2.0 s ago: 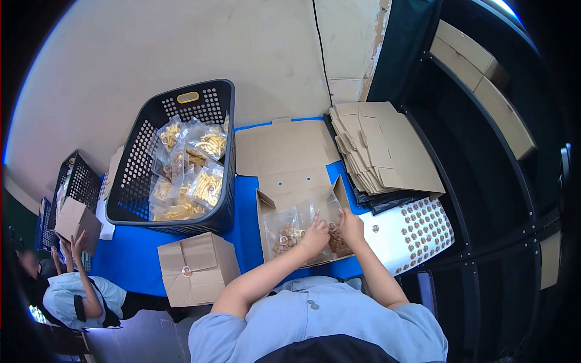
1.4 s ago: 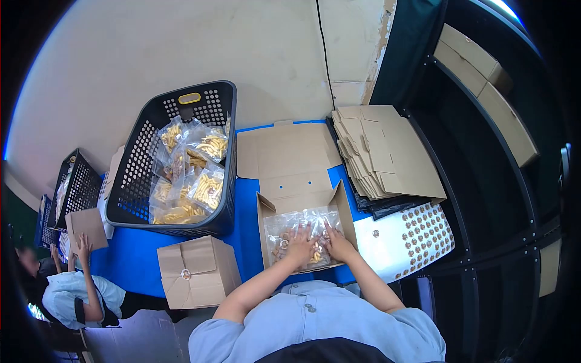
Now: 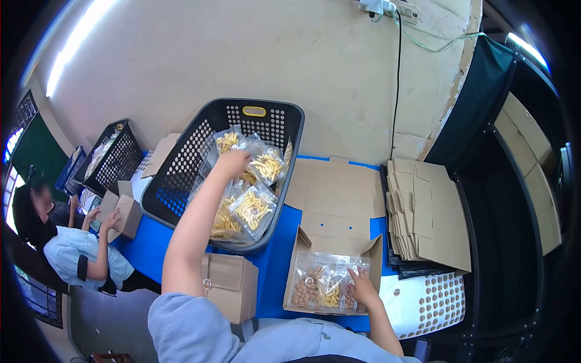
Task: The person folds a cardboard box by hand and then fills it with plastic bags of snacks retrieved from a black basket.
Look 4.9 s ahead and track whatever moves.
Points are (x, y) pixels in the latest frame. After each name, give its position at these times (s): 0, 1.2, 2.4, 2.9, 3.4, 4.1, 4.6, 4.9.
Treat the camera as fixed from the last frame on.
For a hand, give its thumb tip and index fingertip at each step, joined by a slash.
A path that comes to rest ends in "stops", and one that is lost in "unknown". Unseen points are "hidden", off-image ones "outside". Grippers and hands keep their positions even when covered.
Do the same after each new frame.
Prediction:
clear bag of thick yellow snack sticks: (266, 166) (266, 166) (265, 150) (332, 287) (376, 262) (329, 282) (330, 284) (331, 288)
clear bag of dark brown snacks: (232, 172) (224, 195) (238, 229) stops
left hand: (247, 162)/(247, 161) (232, 190)/(235, 183) (249, 140)/(250, 140) (312, 267)/(312, 257) (311, 280)/(311, 255) (326, 293)/(324, 277) (318, 286)/(321, 276) (320, 292)/(324, 283)
right hand: (349, 285)/(349, 269) (358, 285)/(363, 269) (355, 278)/(360, 263) (389, 292)/(361, 256) (382, 279)/(384, 264) (331, 297)/(342, 270) (338, 289)/(334, 279) (338, 294)/(335, 286)

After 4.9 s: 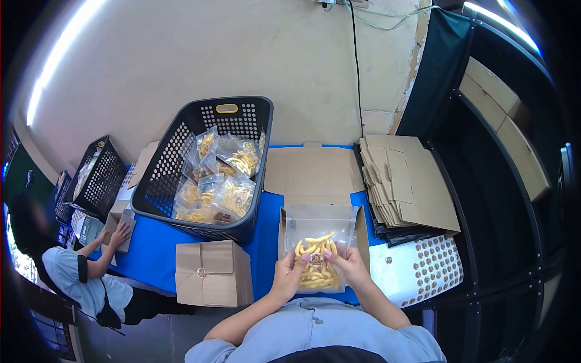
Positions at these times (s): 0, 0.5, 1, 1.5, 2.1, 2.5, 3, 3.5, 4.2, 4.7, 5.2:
clear bag of thick yellow snack sticks: (317, 253) (320, 256) (320, 260) (316, 255) (321, 266) (323, 276) (318, 249) (320, 253) (304, 232) (304, 260) (301, 258)
left hand: (306, 255)/(309, 249) (321, 273)/(316, 257) (320, 273)/(316, 257) (307, 258)/(308, 252) (318, 264)/(316, 261) (304, 270)/(318, 264) (329, 265)/(312, 222) (310, 246)/(320, 239) (308, 247)/(300, 232) (303, 267)/(289, 244) (310, 270)/(307, 261)
right hand: (324, 256)/(320, 249) (323, 258)/(319, 248) (322, 259)/(317, 253) (323, 261)/(320, 252) (330, 258)/(328, 258) (346, 261)/(334, 263) (321, 256)/(318, 230) (333, 231)/(328, 235) (326, 229)/(320, 217) (314, 267)/(324, 247) (313, 272)/(324, 252)

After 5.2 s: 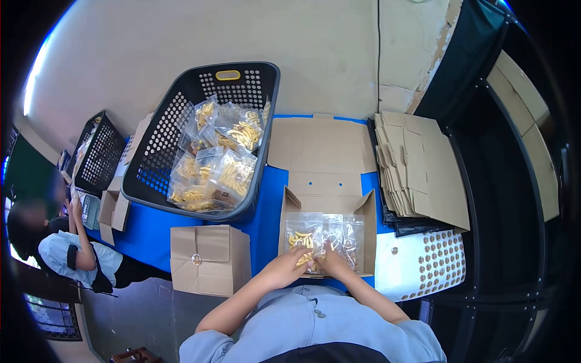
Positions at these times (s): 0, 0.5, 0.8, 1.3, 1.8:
clear bag of small yellow snacks: (185, 167) (185, 167) (185, 167) (185, 167) (193, 136)
left hand: (312, 265)/(309, 252) (201, 136)/(203, 128) (177, 171)/(176, 167) (195, 200)/(196, 200) (185, 132)/(182, 131)
right hand: (315, 259)/(329, 238) (302, 203)/(301, 191) (277, 181)/(273, 172) (200, 167)/(197, 169) (224, 166)/(224, 161)

